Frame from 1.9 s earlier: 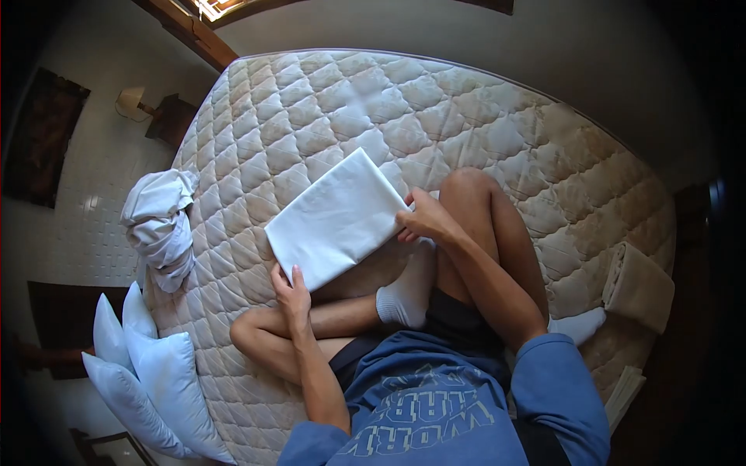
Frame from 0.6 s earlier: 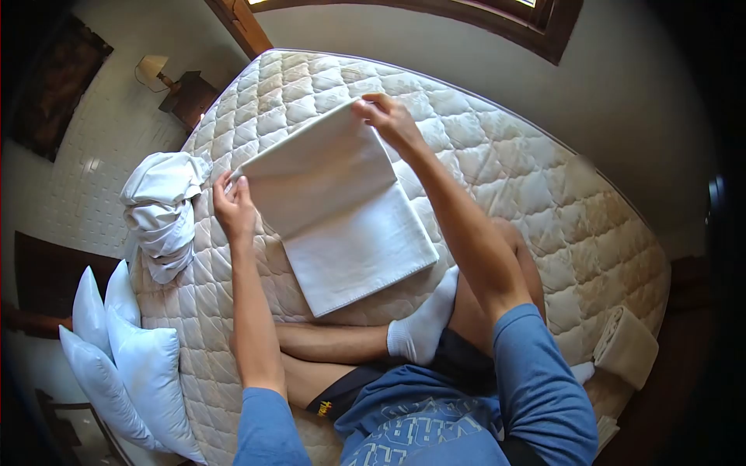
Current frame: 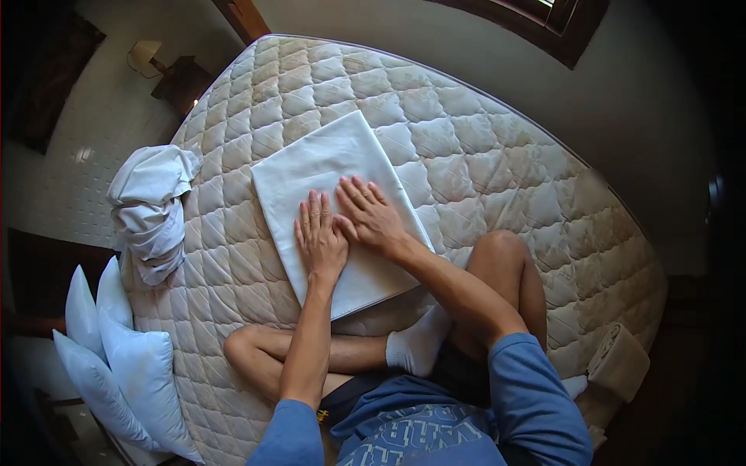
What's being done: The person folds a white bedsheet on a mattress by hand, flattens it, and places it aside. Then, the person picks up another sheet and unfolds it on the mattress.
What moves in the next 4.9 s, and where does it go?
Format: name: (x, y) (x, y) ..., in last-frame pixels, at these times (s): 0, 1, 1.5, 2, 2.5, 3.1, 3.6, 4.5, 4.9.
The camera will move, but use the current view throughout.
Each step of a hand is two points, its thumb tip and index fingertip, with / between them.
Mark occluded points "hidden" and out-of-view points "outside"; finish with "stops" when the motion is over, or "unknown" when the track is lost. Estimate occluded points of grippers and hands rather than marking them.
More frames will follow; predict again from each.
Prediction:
folded white bedsheet: (338, 212) (342, 211) (343, 217) (347, 224) (348, 229) (347, 230) (349, 232) (346, 227) (349, 249)
left hand: (340, 221)/(325, 197) (327, 230)/(308, 214) (305, 250)/(281, 240) (305, 293)/(289, 290) (305, 297)/(306, 305) (296, 298)/(271, 269) (300, 296)/(311, 270) (314, 293)/(329, 275) (314, 322)/(328, 303)
right hand: (338, 220)/(337, 191) (352, 224)/(355, 192) (392, 198)/(409, 170) (415, 242)/(425, 241) (424, 253)/(430, 252) (435, 245)/(426, 204) (433, 248)/(396, 228) (417, 253)/(387, 251) (421, 288)/(396, 276)

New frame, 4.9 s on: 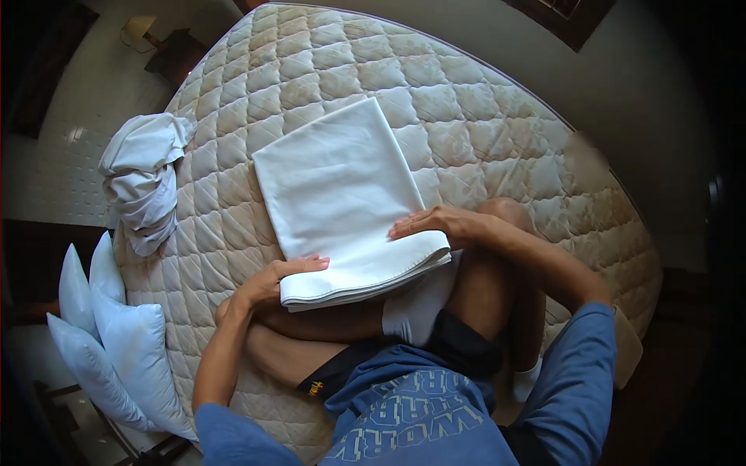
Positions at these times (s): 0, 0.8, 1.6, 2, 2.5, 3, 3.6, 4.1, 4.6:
folded white bedsheet: (346, 210) (339, 188) stops
left hand: (309, 286)/(323, 266) (284, 228)/(288, 234) (269, 217)/(277, 227) (273, 216)/(279, 234) (368, 228)/(356, 202) (354, 212)/(337, 187) (305, 212)/(297, 188) (352, 246)/(349, 215) (346, 248)/(345, 204)
right hand: (420, 252)/(395, 238) (393, 187)/(402, 197) (396, 160)/(412, 183) (394, 162)/(413, 181) (393, 164)/(410, 182) (386, 165)/(404, 167) (379, 193)/(376, 166) (383, 181)/(375, 163) (408, 227)/(377, 192)

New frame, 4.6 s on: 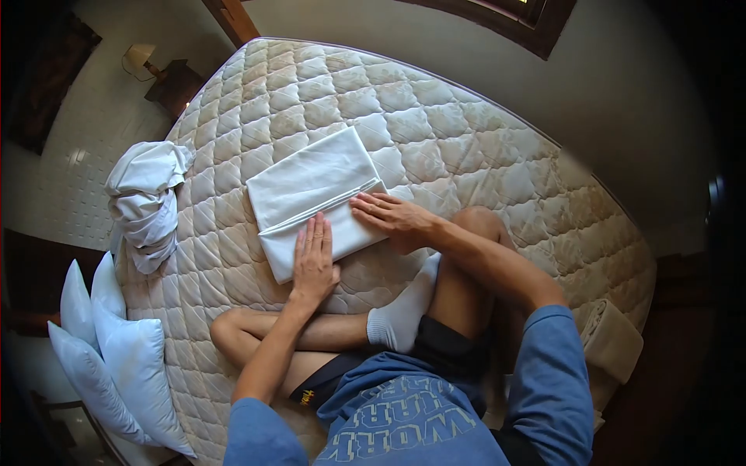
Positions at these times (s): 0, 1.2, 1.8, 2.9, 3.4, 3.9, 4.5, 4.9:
folded white bedsheet: (318, 204) (321, 201) (318, 222) (314, 211) (312, 212) stops
left hand: (330, 262)/(327, 221) (279, 250)/(285, 230) (270, 264)/(272, 260) (256, 219)/(262, 238) (253, 218)/(258, 241) (295, 221)/(291, 201) (269, 214)/(262, 201) (297, 208)/(289, 186)
right hand: (386, 240)/(354, 208) (384, 210)/(357, 195) (381, 230)/(374, 218) (364, 179)/(379, 195) (363, 178)/(378, 192) (332, 189)/(337, 171) (325, 190)/(335, 164) (320, 197)/(321, 170)

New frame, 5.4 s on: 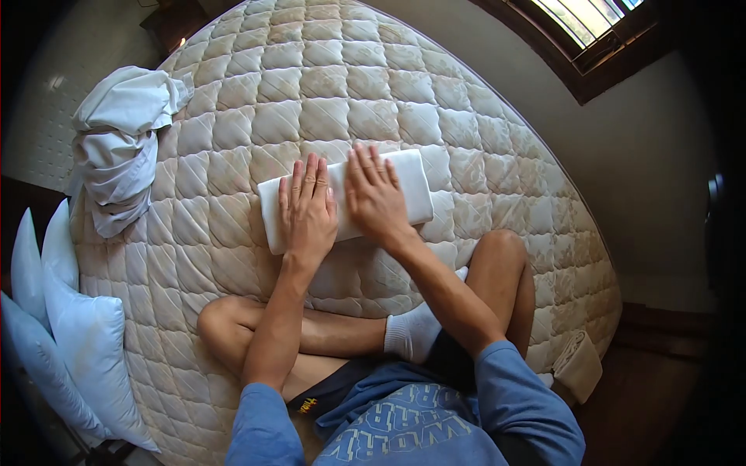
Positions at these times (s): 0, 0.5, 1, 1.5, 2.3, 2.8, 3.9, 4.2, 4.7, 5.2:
left hand: (317, 192)/(309, 161) (265, 199)/(256, 180) (264, 196)/(260, 205) (268, 198)/(265, 205) (262, 202)/(263, 208) (271, 208)/(266, 207) (271, 212)/(261, 203) (270, 213)/(264, 203) (276, 202)/(263, 202) (274, 201)/(263, 201)
right hand: (356, 181)/(361, 149) (374, 176)/(383, 142) (320, 194)/(319, 156) (302, 203)/(299, 163) (310, 215)/(328, 182) (304, 220)/(315, 190) (363, 210)/(383, 184) (328, 213)/(341, 183) (326, 213)/(337, 185) (342, 203)/(354, 177)

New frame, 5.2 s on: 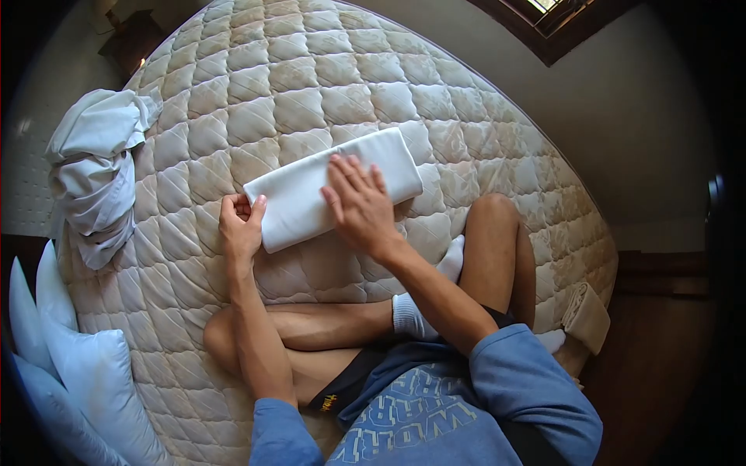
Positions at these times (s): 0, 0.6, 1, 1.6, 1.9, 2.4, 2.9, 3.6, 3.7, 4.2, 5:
folded white bedsheet: (333, 189) (339, 187) (348, 181) (349, 181) (352, 183) (345, 183) (337, 182) (370, 193) (364, 192) (368, 190) (359, 194)
left hand: (261, 199)/(249, 201) (377, 192)/(364, 166) (311, 216)/(292, 195) (311, 209)/(287, 191) (347, 219)/(334, 192) (282, 219)/(259, 201) (264, 196)/(260, 192) (306, 267)/(309, 248) (301, 258)/(298, 242) (328, 206)/(309, 179) (285, 225)/(276, 217)
right hand: (330, 188)/(338, 162) (382, 171)/(385, 140) (381, 171)/(386, 144) (367, 188)/(371, 160) (354, 219)/(352, 185) (393, 172)/(409, 153) (390, 158)/(389, 154) (425, 194)/(428, 188) (404, 167)/(410, 163) (383, 181)/(399, 149) (413, 174)/(412, 170)

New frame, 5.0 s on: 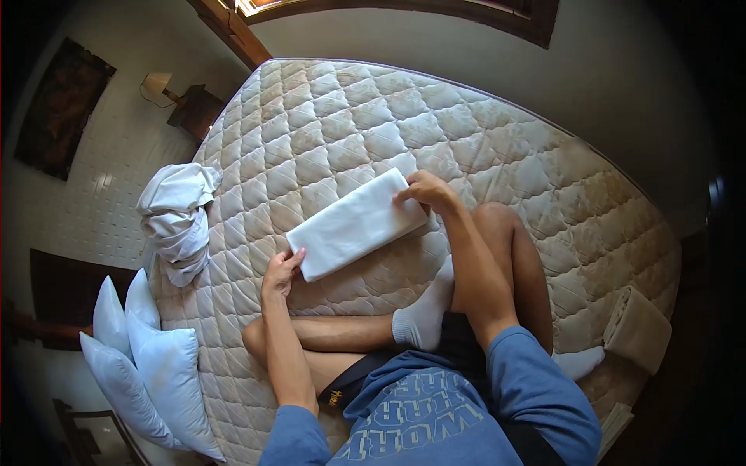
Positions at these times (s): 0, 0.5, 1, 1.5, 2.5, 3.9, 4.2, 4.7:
left hand: (302, 253)/(301, 248) (300, 265)/(296, 255) (304, 264)/(301, 250) (298, 242)/(299, 239) (292, 238)/(285, 231) (300, 231)/(305, 243) (296, 232)/(301, 243) (299, 229)/(297, 233)
right hand: (397, 202)/(402, 197) (406, 206)/(405, 197) (417, 191)/(407, 189) (407, 181)/(411, 179) (405, 175)/(411, 159) (393, 177)/(414, 191) (394, 176)/(413, 186) (393, 178)/(414, 193)

